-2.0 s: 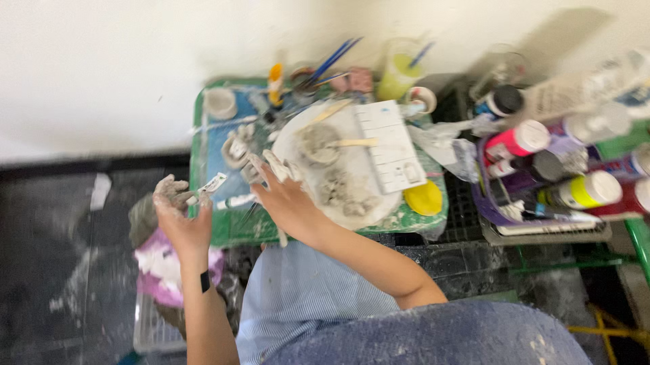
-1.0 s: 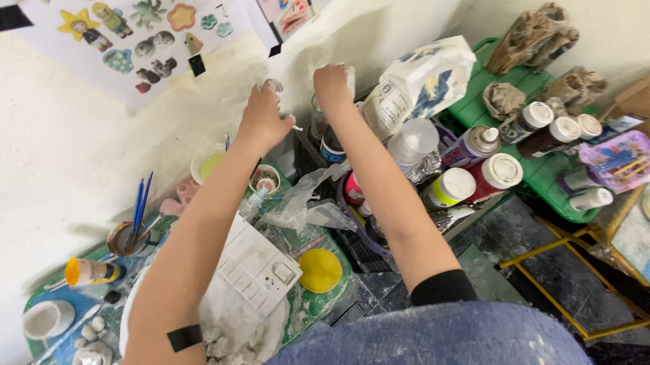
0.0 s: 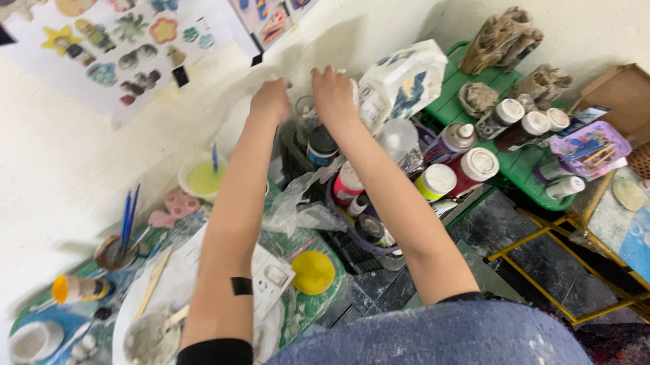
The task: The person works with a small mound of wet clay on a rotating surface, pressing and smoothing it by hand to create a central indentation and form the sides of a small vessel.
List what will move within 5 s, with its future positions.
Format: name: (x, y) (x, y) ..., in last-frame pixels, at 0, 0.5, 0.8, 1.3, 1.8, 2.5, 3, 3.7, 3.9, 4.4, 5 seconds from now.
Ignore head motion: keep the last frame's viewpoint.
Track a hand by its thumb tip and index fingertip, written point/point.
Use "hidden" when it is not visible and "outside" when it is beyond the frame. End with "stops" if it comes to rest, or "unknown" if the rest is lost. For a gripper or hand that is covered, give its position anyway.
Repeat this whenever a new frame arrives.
thin wooden sculpting tool: (220, 313) (220, 313) (220, 313) (270, 218) (261, 148) (263, 132) stops
white plastic palette box: (259, 278) (259, 278) (259, 278) (259, 278) (259, 278) (259, 278) (389, 158) (412, 162) (426, 157) (285, 181) (228, 217)
left hand: (286, 104)/(289, 87) (244, 208)/(248, 178) (245, 239)/(233, 227) (280, 231)/(260, 215) (260, 163)/(247, 145) (268, 182)/(251, 157) (259, 209)/(238, 189) (268, 200)/(261, 188) (281, 208)/(271, 195) (224, 213)/(228, 200) (202, 223)/(189, 214)
right hand: (323, 91)/(319, 79) (341, 187)/(346, 166) (354, 232)/(357, 213) (377, 225)/(379, 210) (383, 227)/(386, 213) (408, 204)/(416, 192) (418, 186)/(430, 178) (449, 194)/(444, 185) (461, 198)/(462, 188) (346, 212)/(349, 200) (274, 271)/(272, 250)

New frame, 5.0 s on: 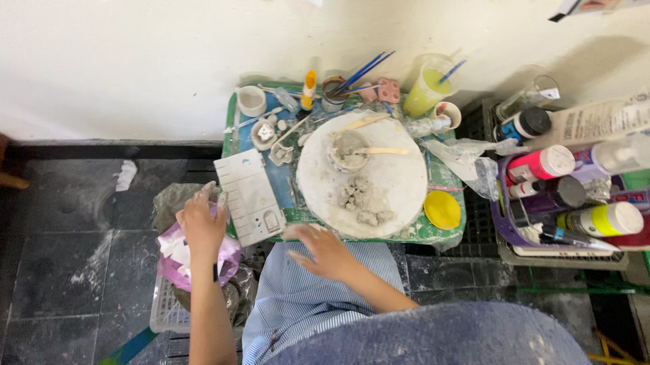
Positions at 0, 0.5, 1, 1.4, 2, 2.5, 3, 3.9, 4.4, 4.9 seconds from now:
white plastic palette box: (250, 197) (242, 181) stops
lump of wet gray clay: (359, 197) (348, 195) (351, 173) (352, 189) (366, 179) (382, 178) (384, 177) (400, 167) (400, 171) (383, 173)
left hand: (227, 199)/(215, 189) (337, 212)/(331, 182) (335, 205)/(328, 179) (328, 205)/(326, 190) (330, 200)/(325, 178) (331, 203)/(325, 182) (333, 204)/(327, 182) (331, 206)/(325, 184) stops
right hand: (292, 250)/(292, 230) (361, 220)/(371, 196) (394, 171)/(390, 171) (342, 201)/(354, 174) (356, 185)/(367, 167) (377, 181)/(389, 157) (375, 174)/(378, 165) (395, 156)/(393, 163) (434, 147)/(418, 156) (370, 177)/(379, 164)

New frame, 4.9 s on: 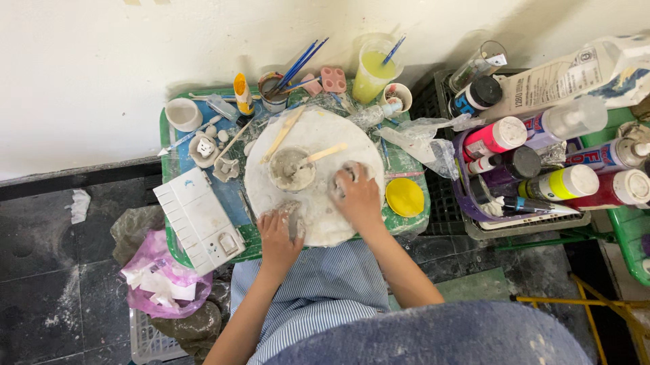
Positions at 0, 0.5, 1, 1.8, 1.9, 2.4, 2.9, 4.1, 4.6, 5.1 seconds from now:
lump of wet gray clay: (343, 182) (368, 152) (346, 191) (326, 189) (334, 185) (346, 176) (359, 173) (355, 176) (352, 182) (334, 187)
right hand: (331, 191)/(337, 176) (357, 150)/(362, 148) (336, 192)/(336, 181) (320, 195)/(329, 181) (323, 187)/(331, 182) (343, 172)/(345, 180) (350, 175)/(362, 149) (381, 153)/(370, 168) (342, 190)/(359, 160) (326, 192)/(335, 173)

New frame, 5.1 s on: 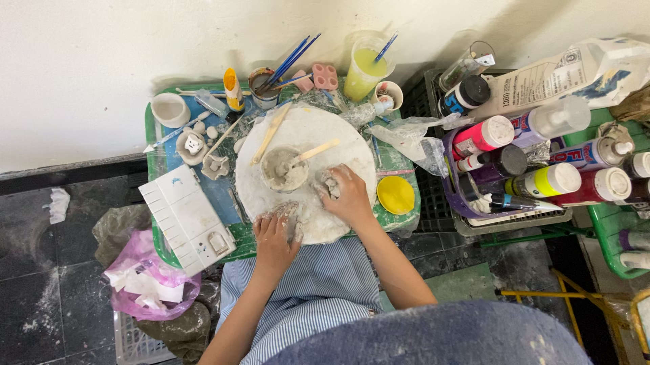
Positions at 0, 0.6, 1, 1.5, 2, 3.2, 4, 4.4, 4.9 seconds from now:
lump of wet gray clay: (329, 186) (339, 180) (339, 165) (337, 176) (332, 179) (340, 180) (347, 170) (341, 174) (330, 182)
right hand: (322, 191)/(330, 171) (331, 178)/(335, 176) (329, 177)/(343, 151) (332, 180)/(341, 160) (328, 187)/(333, 166) (340, 182)/(336, 170) (344, 179)/(346, 154) (341, 173)/(344, 158) (327, 192)/(326, 166)

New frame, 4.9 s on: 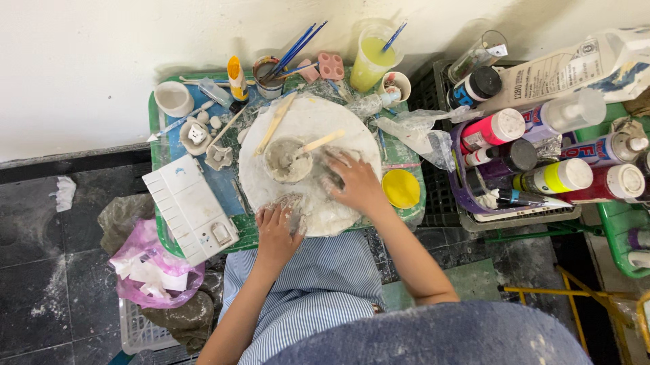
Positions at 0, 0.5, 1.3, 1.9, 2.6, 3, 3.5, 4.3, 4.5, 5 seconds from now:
lump of wet gray clay: (333, 176) (327, 163) (349, 161) (329, 157) (340, 170) (337, 161) (337, 150) (345, 158) (337, 163) (331, 167)
right hand: (330, 186)/(329, 159) (322, 163)/(328, 159) (346, 168)/(351, 143) (326, 171)/(343, 145) (342, 177)/(344, 149) (335, 172)/(341, 139) (335, 161)/(342, 123) (343, 169)/(346, 138) (347, 171)/(348, 142) (328, 159)/(343, 122)

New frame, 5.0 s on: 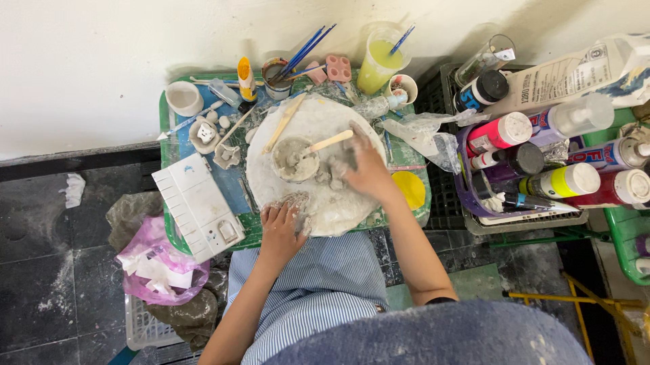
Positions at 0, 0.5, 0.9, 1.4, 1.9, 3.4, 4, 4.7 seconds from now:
lump of wet gray clay: (336, 170) (329, 170) (347, 164) (359, 167) (351, 166) (354, 173) (341, 172) (348, 170)
right hand: (334, 162)/(350, 125) (324, 188)/(331, 154) (341, 164)/(346, 153) (363, 157)/(353, 163) (343, 195)/(345, 175) (367, 153)/(350, 160) (327, 187)/(352, 149) (345, 178)/(350, 152)

